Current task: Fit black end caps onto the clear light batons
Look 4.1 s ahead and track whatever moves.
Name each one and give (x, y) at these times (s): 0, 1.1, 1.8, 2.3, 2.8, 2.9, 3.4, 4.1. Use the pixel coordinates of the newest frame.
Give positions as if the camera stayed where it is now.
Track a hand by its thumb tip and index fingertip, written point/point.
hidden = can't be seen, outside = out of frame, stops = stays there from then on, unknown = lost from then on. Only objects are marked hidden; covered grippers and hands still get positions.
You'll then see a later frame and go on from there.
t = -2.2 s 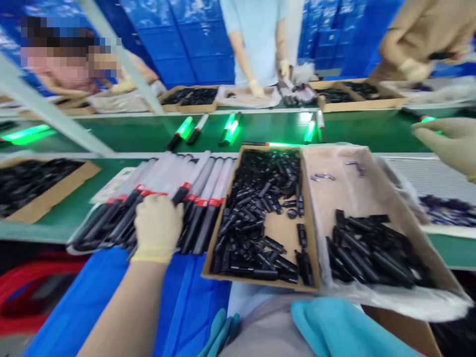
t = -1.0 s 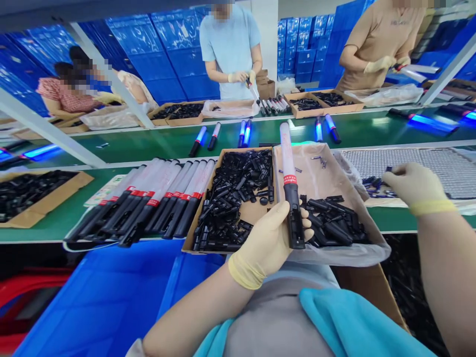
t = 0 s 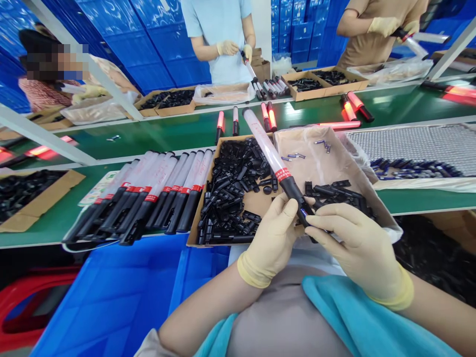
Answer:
clear light baton with black handle: (283, 176) (274, 175) (289, 172) (287, 173) (259, 167) (260, 167) (269, 165) (246, 179)
small blue battery: hidden hidden (368, 178) (312, 200) hidden hidden hidden hidden
small blue battery: hidden hidden hidden hidden hidden hidden (396, 164) (270, 210)
left hand: (298, 199)/(303, 196) (281, 187)/(288, 187) (308, 186)/(310, 185) (307, 191)/(307, 187) (259, 178)/(268, 172) (261, 179)/(270, 173) (276, 174)/(280, 176) (259, 192)/(266, 192)
right hand: (312, 226)/(309, 223) (398, 163)/(401, 167) (369, 184)/(368, 179) (314, 208)/(314, 213) (389, 171)/(391, 171) (388, 175)/(388, 175) (396, 170)/(396, 167) (274, 209)/(271, 206)

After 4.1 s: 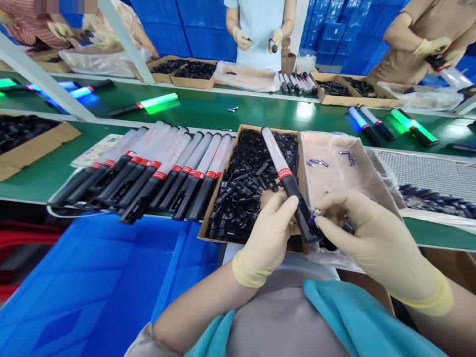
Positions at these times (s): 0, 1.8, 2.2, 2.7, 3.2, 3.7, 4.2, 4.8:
clear light baton with black handle: (286, 178) (238, 162) (245, 164) (253, 163) (253, 163) (251, 164) (268, 165) (293, 166)
black battery cover cap: hidden hidden hidden hidden hidden (273, 192) (255, 213) (269, 224)
left hand: (302, 195)/(305, 197) (225, 180)/(231, 180) (232, 183)/(240, 184) (242, 179)/(250, 182) (244, 185)/(251, 188) (237, 183)/(245, 184) unknown
right hand: (317, 218)/(316, 215) (340, 216)/(342, 208) (285, 186)/(282, 186) (316, 195)/(312, 194) (294, 188)/(295, 190) (275, 194)/(271, 192) (255, 197)/(256, 201) (271, 212)/(268, 220)

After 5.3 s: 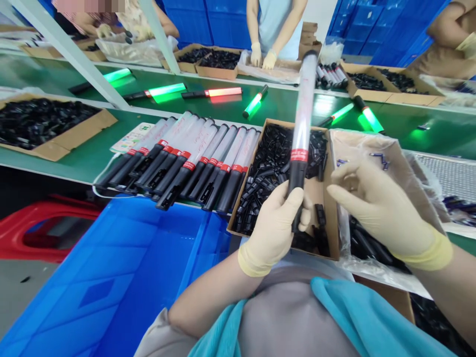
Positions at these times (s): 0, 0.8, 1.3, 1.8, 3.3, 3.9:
clear light baton with black handle: (300, 155) (323, 127) (333, 115) stops
clear light baton with black handle: hidden (179, 159) (178, 153) (243, 136) (440, 196) (432, 191)
small blue battery: hidden hidden hidden (451, 209) (397, 251) hidden
left hand: (307, 188)/(309, 192) (238, 179)/(251, 173) (184, 175)/(176, 174) (253, 159)/(242, 159) (373, 190)/(385, 201) (373, 190)/(381, 191)

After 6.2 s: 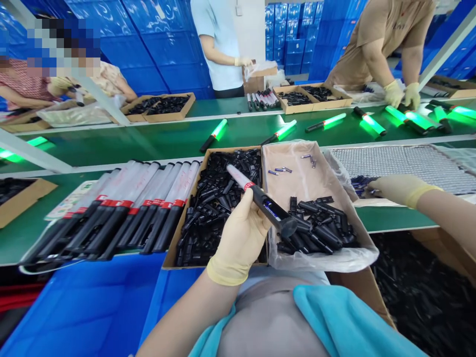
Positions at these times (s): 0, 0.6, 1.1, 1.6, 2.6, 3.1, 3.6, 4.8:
clear light baton with black handle: (256, 194) (267, 199) (222, 209) (165, 213) (203, 214) (214, 210) (213, 207) hidden
black battery cover cap: hidden hidden hidden hidden (226, 233) (231, 259) (232, 255) hidden
small blue battery: hidden (328, 218) (230, 257) hidden hidden hidden hidden hidden
left hand: (252, 191)/(261, 191) (266, 199)/(277, 202) (220, 209)/(235, 216) (161, 212)/(179, 212) (200, 217)/(217, 222) (211, 213)/(230, 221) (212, 212)/(227, 220) (132, 225)/(144, 242)

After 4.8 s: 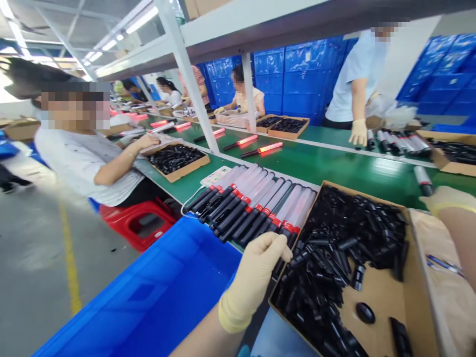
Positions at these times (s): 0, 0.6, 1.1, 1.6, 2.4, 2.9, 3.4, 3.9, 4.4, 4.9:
clear light baton with black handle: hidden (253, 189) (438, 256) outside outside outside outside outside outside outside
left hand: (284, 233)/(285, 255) (247, 205)/(244, 205) (437, 290)/(432, 293) outside outside outside outside outside outside outside

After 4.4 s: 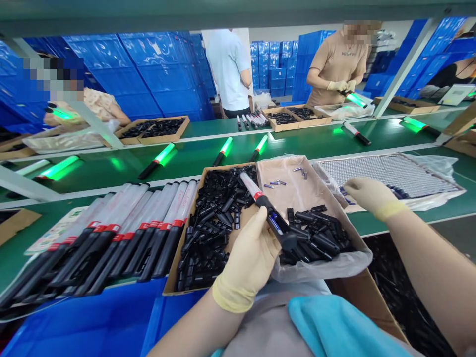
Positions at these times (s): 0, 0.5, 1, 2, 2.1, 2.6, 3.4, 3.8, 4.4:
clear light baton with black handle: (263, 201) (278, 209) (283, 212) (284, 204) (283, 205) (280, 205) (181, 217) (202, 224) (193, 225)
small blue battery: (343, 190) (336, 188) (300, 228) hidden hidden hidden hidden hidden hidden
left hand: (268, 210)/(276, 208) (285, 215)/(291, 217) (291, 222)/(299, 222) (281, 215)/(289, 217) (285, 219)/(289, 215) (289, 232)/(289, 213) (181, 230)/(191, 229) (208, 241)/(217, 237) (188, 240)/(212, 243)
right hand: (345, 193)/(343, 197) (338, 195)/(334, 187) (306, 233)/(301, 229) (346, 201)/(353, 204) (351, 198)/(357, 201) (359, 191)/(354, 183) (240, 221)/(239, 225) (225, 234)/(216, 240) (208, 236)/(214, 226)

